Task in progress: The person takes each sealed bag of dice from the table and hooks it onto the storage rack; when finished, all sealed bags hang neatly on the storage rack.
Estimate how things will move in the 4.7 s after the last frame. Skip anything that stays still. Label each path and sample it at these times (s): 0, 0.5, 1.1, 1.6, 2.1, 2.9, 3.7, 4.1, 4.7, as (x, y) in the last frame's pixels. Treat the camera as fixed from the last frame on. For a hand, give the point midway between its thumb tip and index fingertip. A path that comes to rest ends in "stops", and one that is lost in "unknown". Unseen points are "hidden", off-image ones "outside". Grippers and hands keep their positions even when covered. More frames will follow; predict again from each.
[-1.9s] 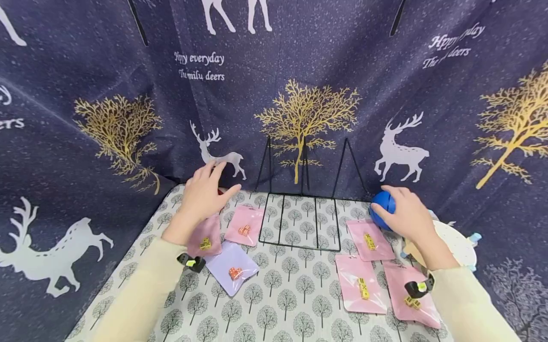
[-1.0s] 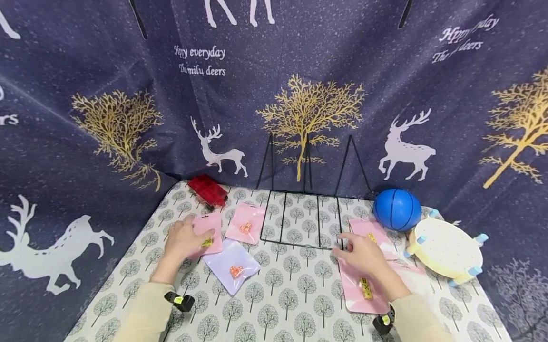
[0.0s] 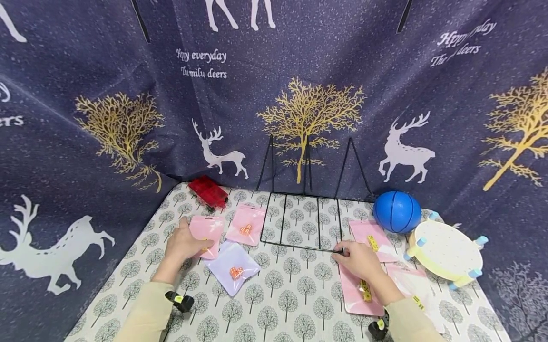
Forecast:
pink bag of yellow dice: (205, 236) (204, 236) (202, 235) (205, 223) (217, 221) (247, 221) (255, 211) (256, 206) (259, 195)
left hand: (195, 231) (190, 229) (194, 232) (198, 224) (212, 222) (240, 224) (249, 213) (249, 210) (252, 201)

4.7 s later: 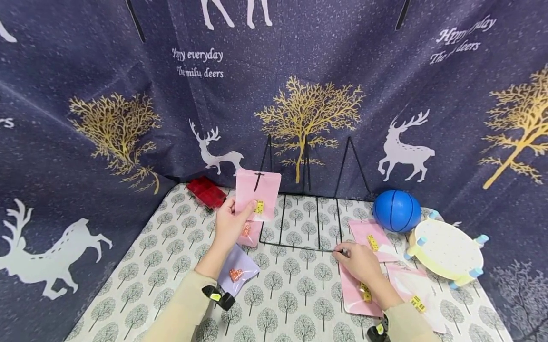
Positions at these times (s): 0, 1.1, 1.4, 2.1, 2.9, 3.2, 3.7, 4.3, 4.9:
pink bag of yellow dice: (257, 196) (268, 159) (268, 159) (268, 157) (265, 160) stops
pink bag of orange dice: (250, 233) (250, 233) (250, 233) (250, 233) (250, 233) (250, 233) (242, 226) stops
left hand: (250, 202) (257, 174) (258, 172) (250, 181) (230, 211) (230, 221) (235, 225) (233, 221) (229, 223)

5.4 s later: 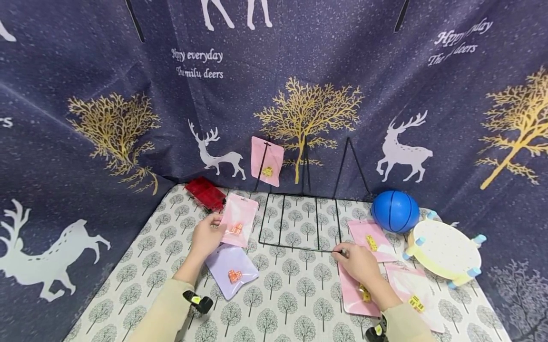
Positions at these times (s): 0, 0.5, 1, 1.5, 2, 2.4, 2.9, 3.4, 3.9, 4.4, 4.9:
pink bag of orange dice: (239, 220) (238, 217) (247, 220) (251, 216) (254, 213) (255, 209) (260, 194) (265, 175) (266, 166) stops
left hand: (223, 222) (222, 225) (228, 228) (232, 225) (234, 222) (236, 219) (244, 204) (251, 184) (253, 174) (251, 180) (236, 194)

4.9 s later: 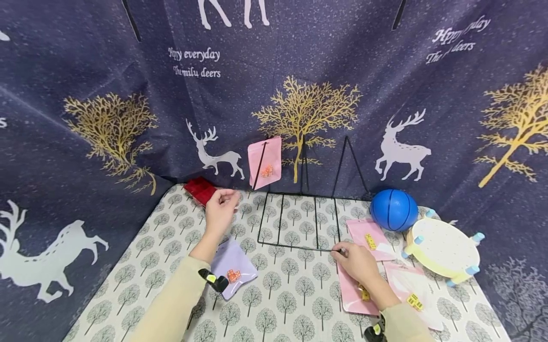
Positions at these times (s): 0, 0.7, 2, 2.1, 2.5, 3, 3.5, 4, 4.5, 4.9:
lavender bag of orange dice: (234, 270) (234, 270) (232, 268) (233, 268) (236, 267) (239, 267) (240, 269) (242, 262) (252, 249) (264, 238)
left hand: (234, 193) (216, 247) (211, 268) (211, 269) (221, 267) (225, 265) (224, 267) (228, 263) (236, 253) (247, 244)

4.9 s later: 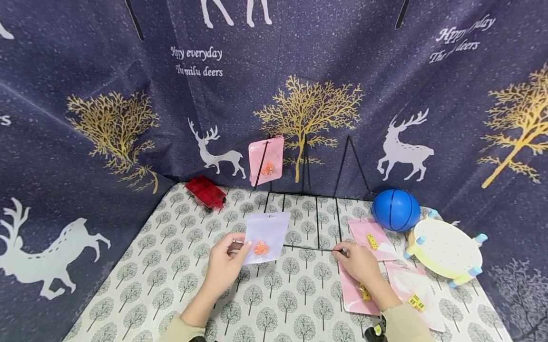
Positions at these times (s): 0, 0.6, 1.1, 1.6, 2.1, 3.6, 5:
lavender bag of orange dice: (265, 237) (290, 221) (300, 216) (305, 210) (307, 200) (306, 163) (303, 158)
left hand: (249, 243) (272, 226) (280, 219) (287, 215) (289, 205) (292, 166) (290, 196)

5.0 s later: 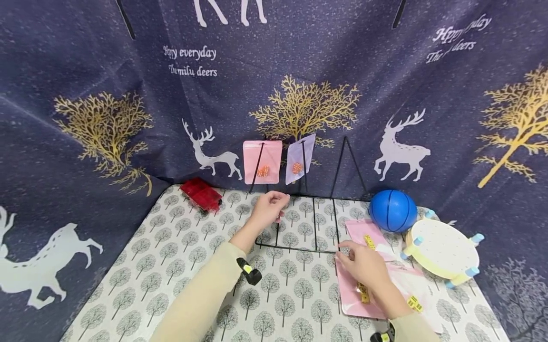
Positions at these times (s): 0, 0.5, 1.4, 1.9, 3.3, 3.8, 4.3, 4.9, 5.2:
pink bag of yellow dice: (414, 292) (414, 292) (410, 295) (410, 297) (415, 302) (417, 298) (412, 279) (368, 256) (342, 248)
left hand: (287, 197) (279, 216) (259, 245) stops
right hand: (337, 251) (372, 264) (411, 295) (420, 298) (430, 305) (432, 296) (432, 277) (388, 258) (365, 250)

